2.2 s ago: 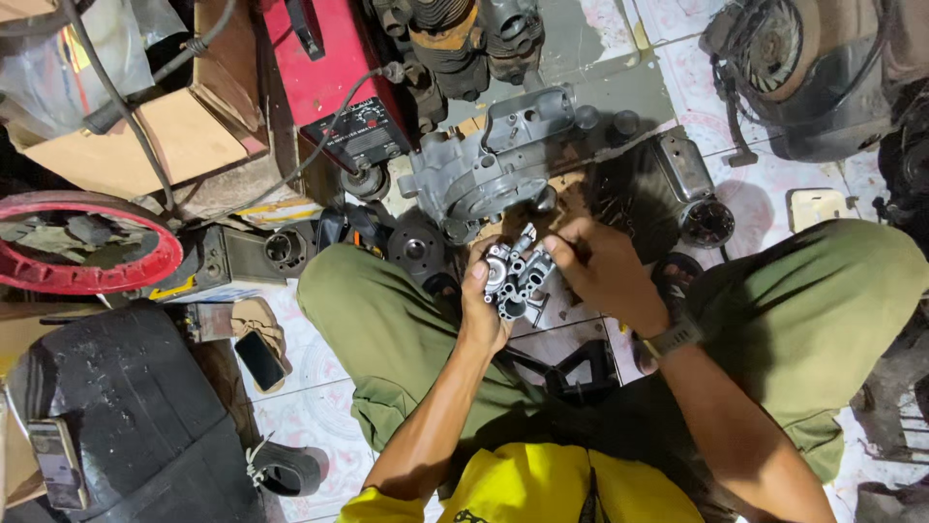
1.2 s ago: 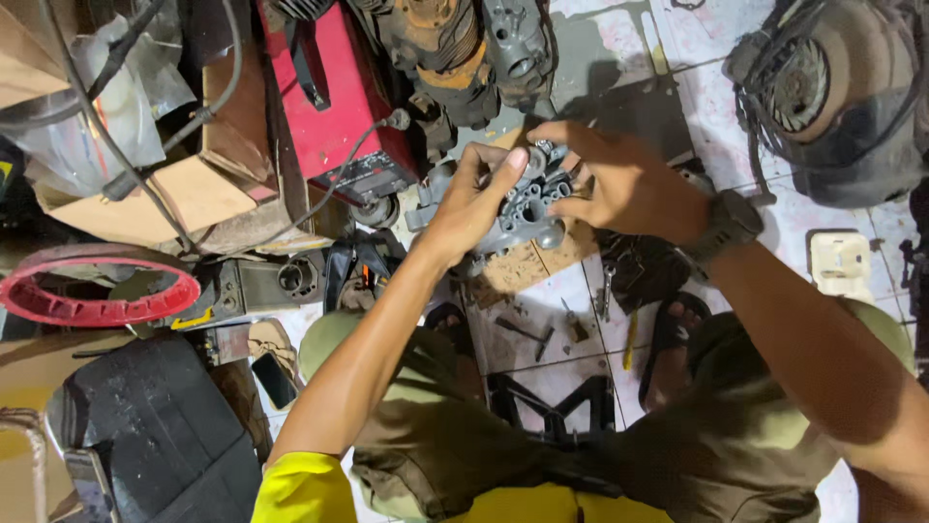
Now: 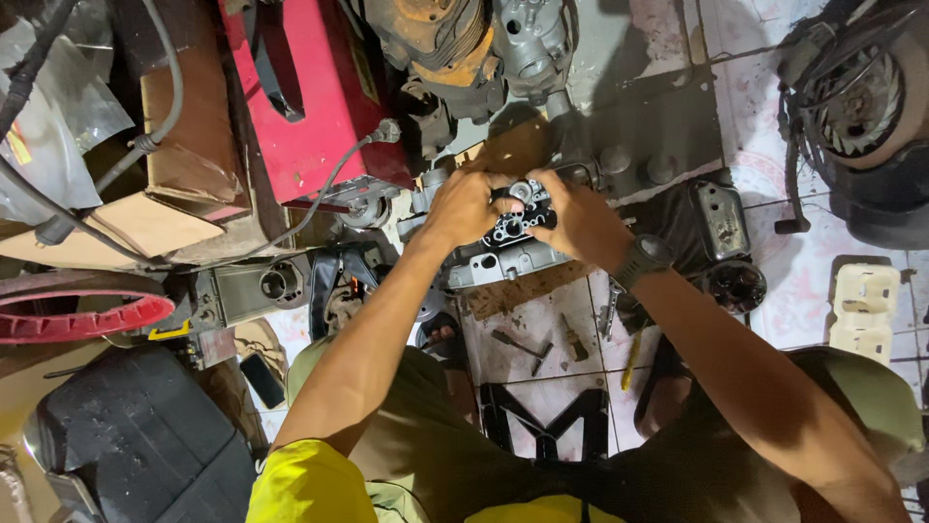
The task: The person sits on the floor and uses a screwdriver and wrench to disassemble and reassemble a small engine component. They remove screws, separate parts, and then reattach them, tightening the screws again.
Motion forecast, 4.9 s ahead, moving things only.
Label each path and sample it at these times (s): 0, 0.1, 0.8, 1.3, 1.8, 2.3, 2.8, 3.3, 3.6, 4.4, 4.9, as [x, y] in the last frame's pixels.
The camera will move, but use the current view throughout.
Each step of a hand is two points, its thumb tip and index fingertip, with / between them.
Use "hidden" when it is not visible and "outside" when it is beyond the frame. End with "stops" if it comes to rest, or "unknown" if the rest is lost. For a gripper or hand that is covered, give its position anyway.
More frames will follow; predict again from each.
left hand: [525, 210]/[520, 199] [525, 207]/[519, 200] [508, 215]/[502, 212] [510, 217]/[504, 214] [507, 214]/[503, 215] [512, 217]/[513, 201] [532, 216]/[522, 187] [576, 285]/[580, 247] [570, 283]/[572, 248] [566, 283]/[574, 248] [523, 224]/[515, 201]
right hand: [533, 240]/[529, 184] [533, 238]/[530, 182] [531, 248]/[527, 193] [534, 250]/[528, 198] [536, 246]/[526, 191] [537, 235]/[526, 181] [599, 189]/[592, 159] [707, 250]/[695, 256] [684, 282]/[676, 284] [649, 266]/[652, 273] [639, 196]/[658, 189]

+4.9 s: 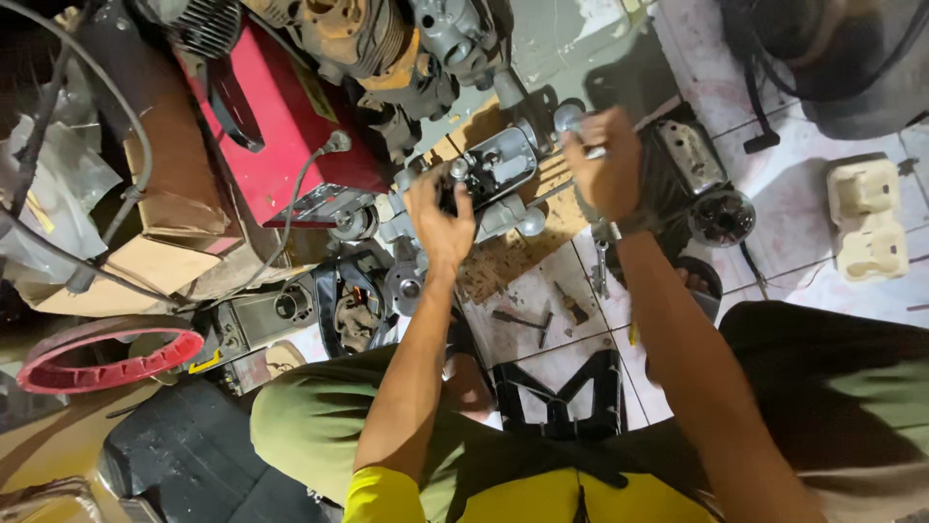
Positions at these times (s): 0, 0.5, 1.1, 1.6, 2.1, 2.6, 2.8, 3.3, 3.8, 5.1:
left hand: [463, 193]/[449, 173] [479, 184]/[469, 153] [483, 174]/[475, 154] stops
right hand: [569, 143]/[583, 131] [482, 167]/[478, 153] [485, 165]/[475, 153] [484, 165]/[473, 154] [484, 162]/[477, 152] stops

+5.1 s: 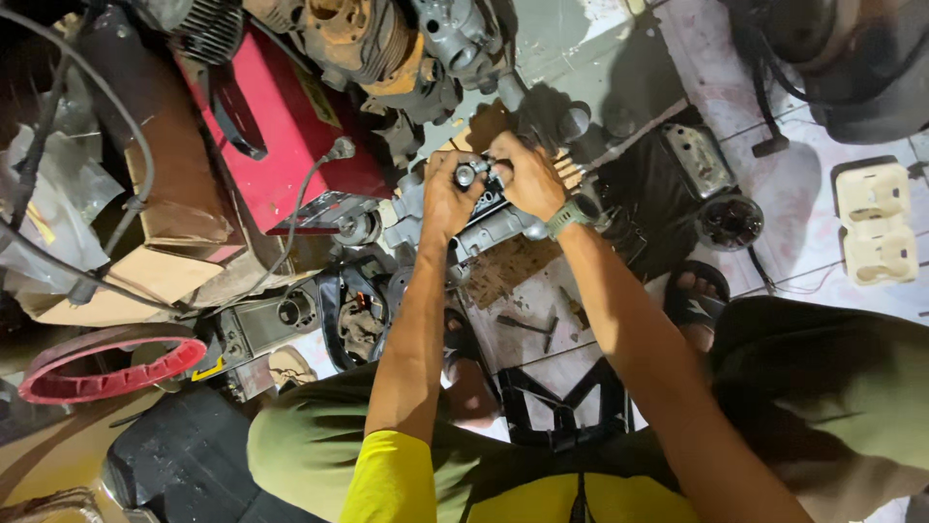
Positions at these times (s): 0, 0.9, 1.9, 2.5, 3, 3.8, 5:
left hand: [487, 181]/[481, 160] [481, 197]/[465, 175] [440, 214]/[438, 210] [440, 209]/[437, 205] [438, 210]/[437, 206] [571, 295]/[562, 290] [568, 299]/[566, 304]
right hand: [491, 169]/[488, 155] [547, 206]/[540, 189] [617, 202]/[617, 204] [602, 173]/[608, 177] [611, 169]/[615, 179] [569, 295]/[570, 287] [567, 309]/[562, 299]

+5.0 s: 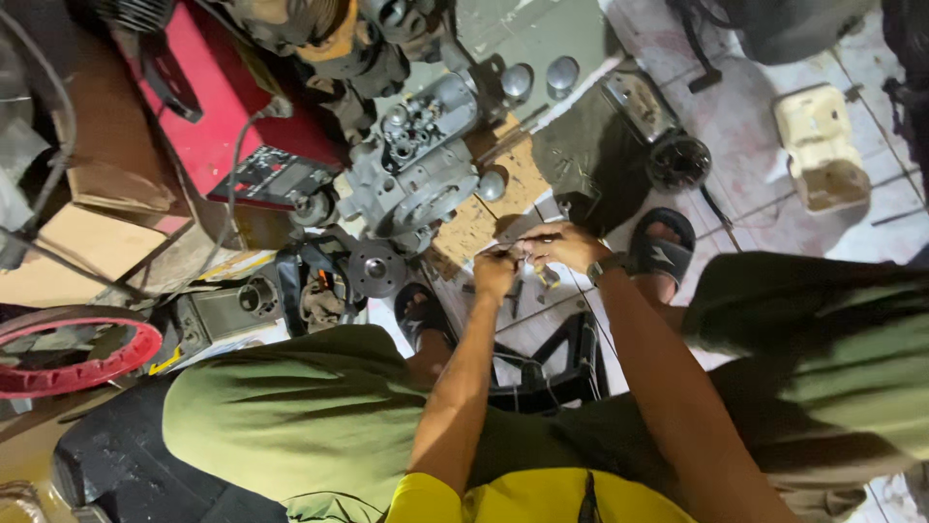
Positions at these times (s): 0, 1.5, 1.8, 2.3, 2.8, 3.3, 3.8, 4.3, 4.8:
grey metal carburetor body: [411, 128] [403, 118] [393, 83] [450, 182] [462, 237] [444, 249] [422, 268] stops
small metal screw: hidden hidden hidden hidden [605, 180] [497, 125] [460, 263] [451, 265] [454, 268]
left hand: [523, 246]/[522, 254] [388, 121]/[374, 103] [373, 90]/[351, 76] [434, 179]/[407, 170] [443, 233]/[440, 221] [413, 247]/[416, 241] [390, 273]/[386, 274] [407, 291]/[387, 285] [418, 290]/[379, 276]
right hand: [520, 253]/[516, 246] [569, 180]/[573, 175] [603, 167]/[602, 163] [598, 183]/[597, 172] [602, 178]/[604, 174] [515, 124]/[518, 117] [474, 270]/[471, 265] [458, 273]/[462, 267] [461, 277]/[463, 271]

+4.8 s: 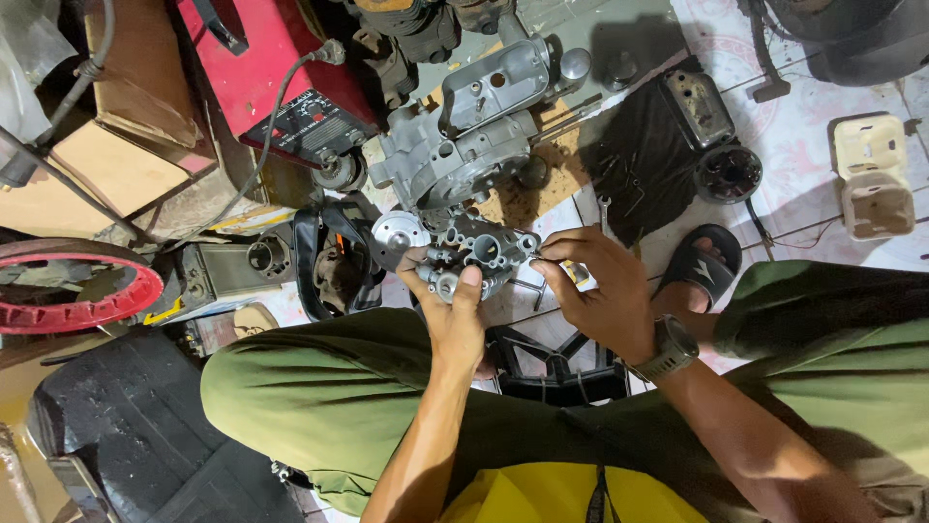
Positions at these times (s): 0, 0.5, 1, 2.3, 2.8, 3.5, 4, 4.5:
grey metal carburetor body: [478, 257] [475, 260] [479, 261] [425, 270] [416, 265] [417, 266] stops
screwdriver with yellow-black handle: [576, 272] [576, 272] [576, 272] [571, 266] [553, 251] [534, 290] stops
left hand: [481, 274]/[434, 254] [490, 283]/[427, 261] [507, 285]/[435, 262] [405, 281]/[404, 245] [401, 280]/[389, 244] [401, 285]/[394, 249] [395, 279]/[387, 245] [405, 286]/[389, 249]
right hand: [538, 266]/[543, 260] [539, 270]/[544, 258] [548, 266]/[541, 271] [556, 288]/[567, 290] [558, 262]/[550, 238] [535, 300]/[531, 290] [543, 302]/[528, 286] [530, 306]/[526, 283]

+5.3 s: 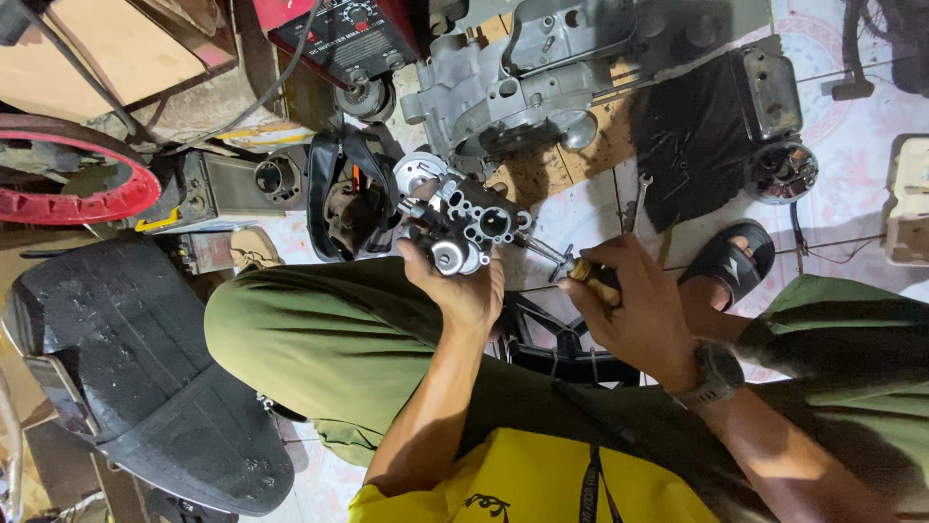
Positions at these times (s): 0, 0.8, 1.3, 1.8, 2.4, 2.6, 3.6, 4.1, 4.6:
left hand: [405, 247]/[434, 195] [427, 243]/[429, 205] [427, 241]/[429, 201] [426, 246]/[432, 199] [427, 243]/[436, 198] [426, 244]/[436, 198] [395, 248]/[431, 197] [386, 253]/[432, 196] [393, 256]/[429, 199]
right hand: [567, 288]/[587, 257] [564, 293]/[577, 263] [570, 296]/[586, 262] [567, 293]/[571, 272] [572, 289]/[576, 262] [569, 291]/[586, 262] [563, 289]/[591, 270] [566, 290]/[572, 267] [560, 295]/[572, 272]

